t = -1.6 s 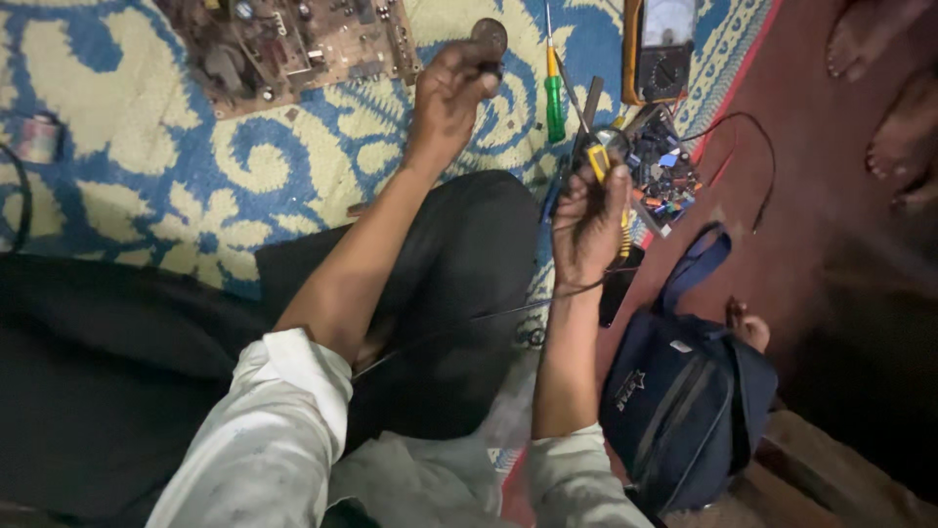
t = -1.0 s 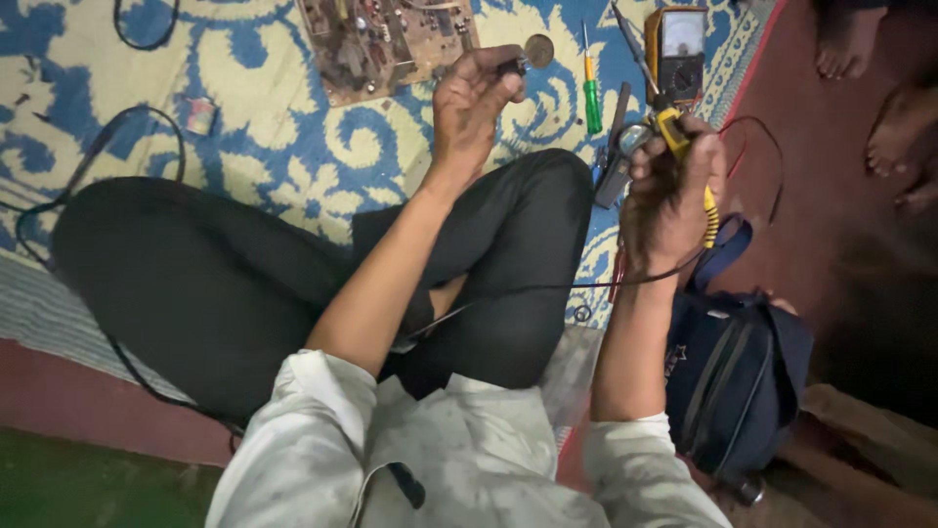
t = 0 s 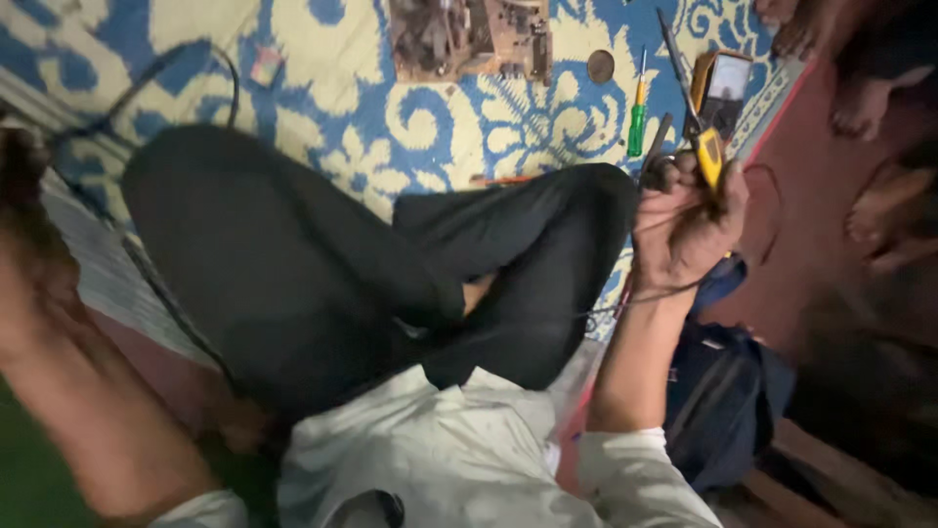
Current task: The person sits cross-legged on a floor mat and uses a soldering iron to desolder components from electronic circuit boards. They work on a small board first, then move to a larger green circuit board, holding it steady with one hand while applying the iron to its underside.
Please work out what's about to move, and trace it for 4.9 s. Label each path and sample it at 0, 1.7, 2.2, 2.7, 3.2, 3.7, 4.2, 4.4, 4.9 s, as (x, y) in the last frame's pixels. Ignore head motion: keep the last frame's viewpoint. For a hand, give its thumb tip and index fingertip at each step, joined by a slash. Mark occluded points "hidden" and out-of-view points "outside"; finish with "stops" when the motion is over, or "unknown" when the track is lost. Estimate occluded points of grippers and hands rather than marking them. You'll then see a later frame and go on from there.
yellow soldering iron: (709, 154) (609, 63) (608, 68) (577, 80) (548, 66) (604, 60) (612, 80) (549, 65) (643, 117)
large green and brown circuit board: (469, 37) (501, 50) (474, 17) (432, 2) (443, 4) outside (442, 16) (442, 9) (437, 24)
right hand: (737, 171)/(714, 146) (594, 57)/(595, 56) (572, 68)/(594, 65) (547, 90)/(558, 79) (507, 67)/(535, 56) (614, 71)/(613, 47) (636, 87)/(615, 64) (577, 64)/(549, 46) (653, 114)/(645, 119)

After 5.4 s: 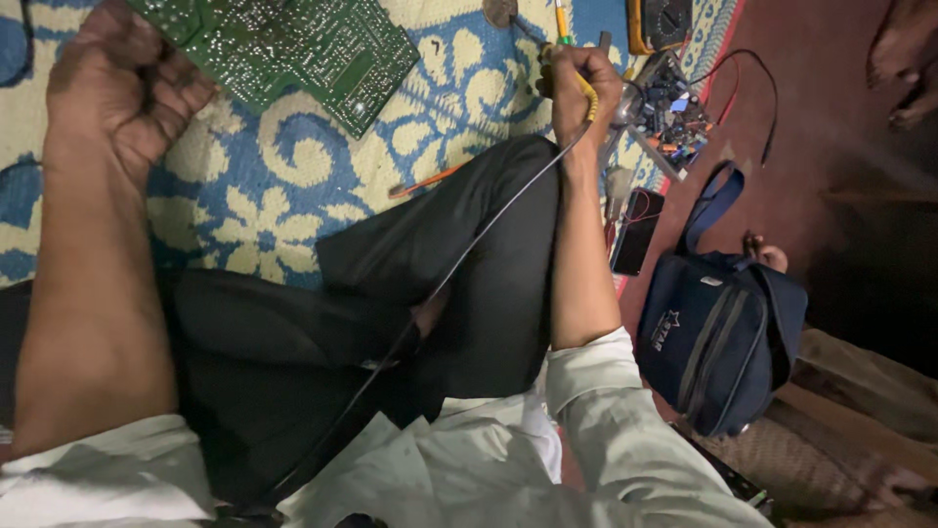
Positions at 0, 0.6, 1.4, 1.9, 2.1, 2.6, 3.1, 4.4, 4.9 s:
yellow soldering iron: (557, 59) (436, 74) (347, 57) (367, 55) (366, 62) (359, 64) (329, 85) (345, 72) (346, 74)
large green and brown circuit board: (286, 47) (283, 17) outside outside outside outside outside outside outside
left hand: (157, 42)/(135, 50) (172, 26)/(160, 13) (180, 28)/outside (181, 20)/outside (181, 19)/outside (176, 15)/outside (145, 51)/(126, 58) outside outside
right hand: (562, 47)/(558, 55) (463, 64)/(450, 70) (370, 48)/(361, 48) (391, 42)/(376, 46) (386, 49)/(380, 53) (377, 48)/(381, 62) (340, 86)/(336, 81) (367, 61)/(372, 73) (372, 64)/(374, 69)

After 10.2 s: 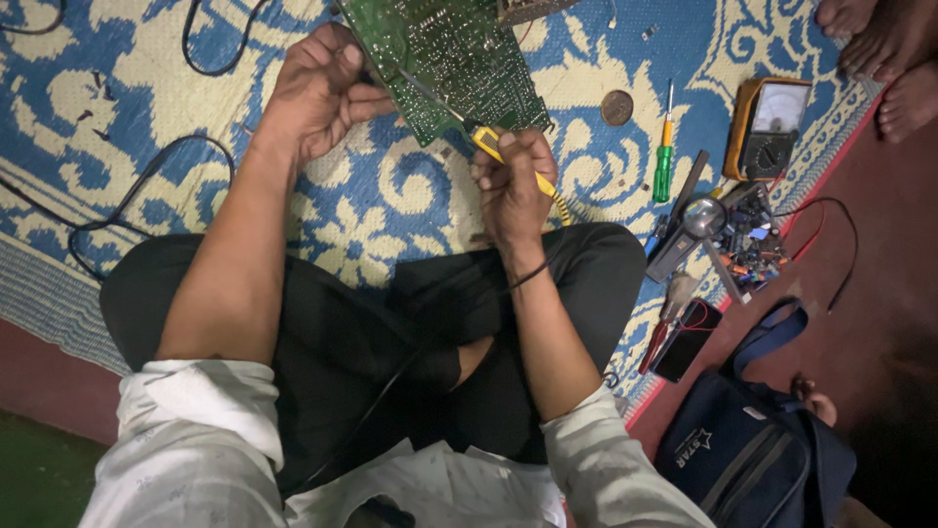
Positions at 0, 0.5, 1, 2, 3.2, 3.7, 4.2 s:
yellow soldering iron: (488, 141) (488, 145) (713, 229) (652, 191) (665, 185) (665, 182) (685, 187)
large green and brown circuit board: (443, 59) (444, 63) (432, 88) stops
left hand: (354, 44)/(363, 51) (354, 46)/(362, 48) (324, 60)/(336, 63) (302, 90)/(321, 100) (415, 107)/(424, 105) (414, 105)/(419, 109) (418, 120)/(419, 125)
right hand: (511, 139)/(511, 147) (508, 144)/(497, 144) (745, 237)/(724, 232) (677, 182)/(653, 174) (664, 175)/(664, 169) (665, 175)/(665, 168) (693, 185)/(690, 179)

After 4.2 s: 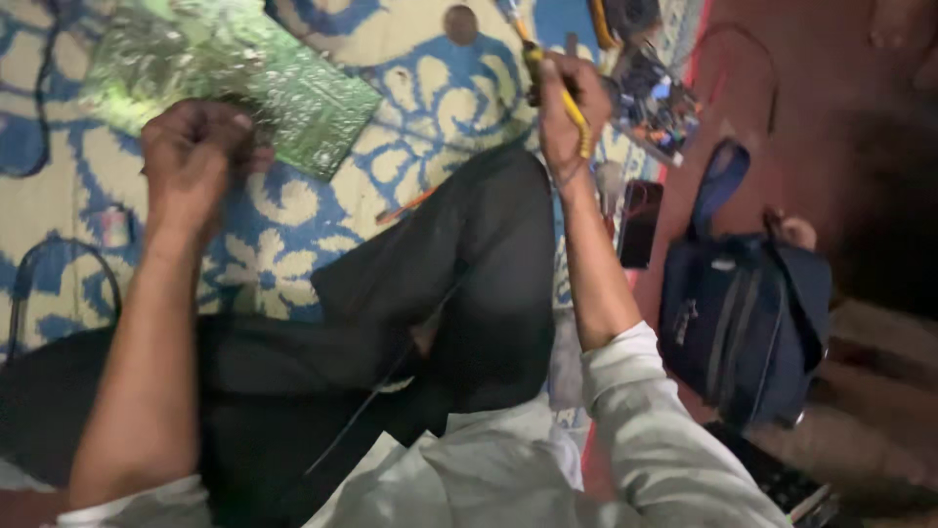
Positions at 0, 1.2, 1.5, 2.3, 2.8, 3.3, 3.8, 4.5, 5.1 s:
yellow soldering iron: (542, 70) (570, 88) (569, 87) (547, 73) (524, 71) (545, 67) (321, 126) (311, 145) (306, 146)
large green and brown circuit board: (227, 76) (227, 76) (227, 76) (255, 118) (238, 105) (251, 103) (239, 71) (235, 65) (240, 74)
left hand: (238, 120)/(241, 125) outside (411, 3)/outside (207, 159)/(197, 161) (144, 131)/(168, 123) (151, 122)/(160, 106) (179, 100)/(185, 80) (172, 100)/(177, 88) (175, 106)/(179, 89)
right hand: (547, 64)/(545, 60) (605, 102)/(580, 71) (603, 99)/(579, 70) (553, 59)/(545, 57) (513, 39)/(504, 49) (541, 36)/(535, 35) (338, 121)/(329, 112) (312, 145)/(307, 131) (315, 144)/(307, 134)

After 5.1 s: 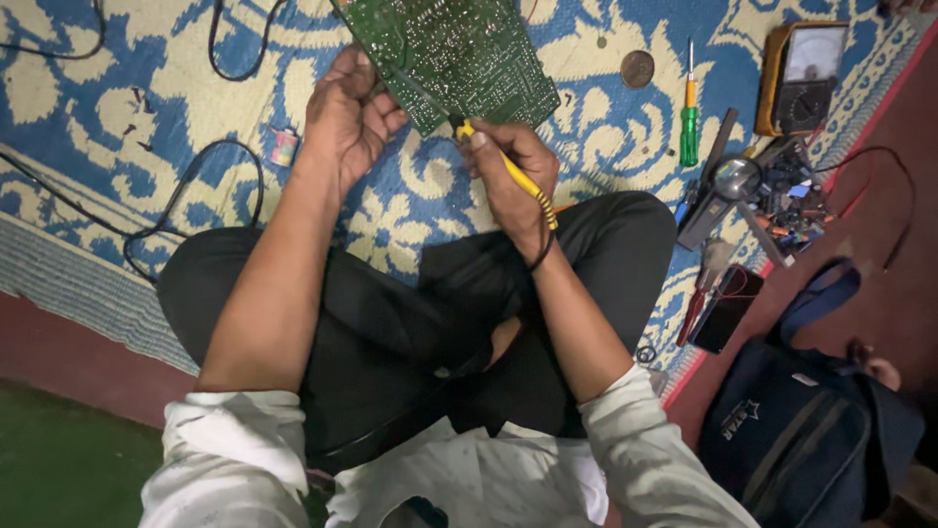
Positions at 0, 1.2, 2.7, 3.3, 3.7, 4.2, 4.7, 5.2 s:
yellow soldering iron: (471, 136) (479, 133) (683, 152) (740, 156) (550, 145) (468, 136) (472, 134) (479, 132)
large green and brown circuit board: (447, 56) (451, 61) (449, 71) (442, 94) (460, 81) (453, 59) stops
left hand: (368, 62)/(379, 49) (371, 57)/(375, 51) (359, 65)/(386, 50) (347, 80)/(355, 71) (370, 64)/(378, 46) (372, 55)/(381, 42) (375, 62)/(382, 43) (376, 62)/(385, 44)
right hand: (480, 138)/(475, 126) (493, 128)/(487, 130) (722, 136)/(693, 133) (769, 153)/(749, 154) (558, 143)/(559, 135) (474, 142)/(475, 134) (484, 135)/(482, 130) (494, 129)/(490, 132)

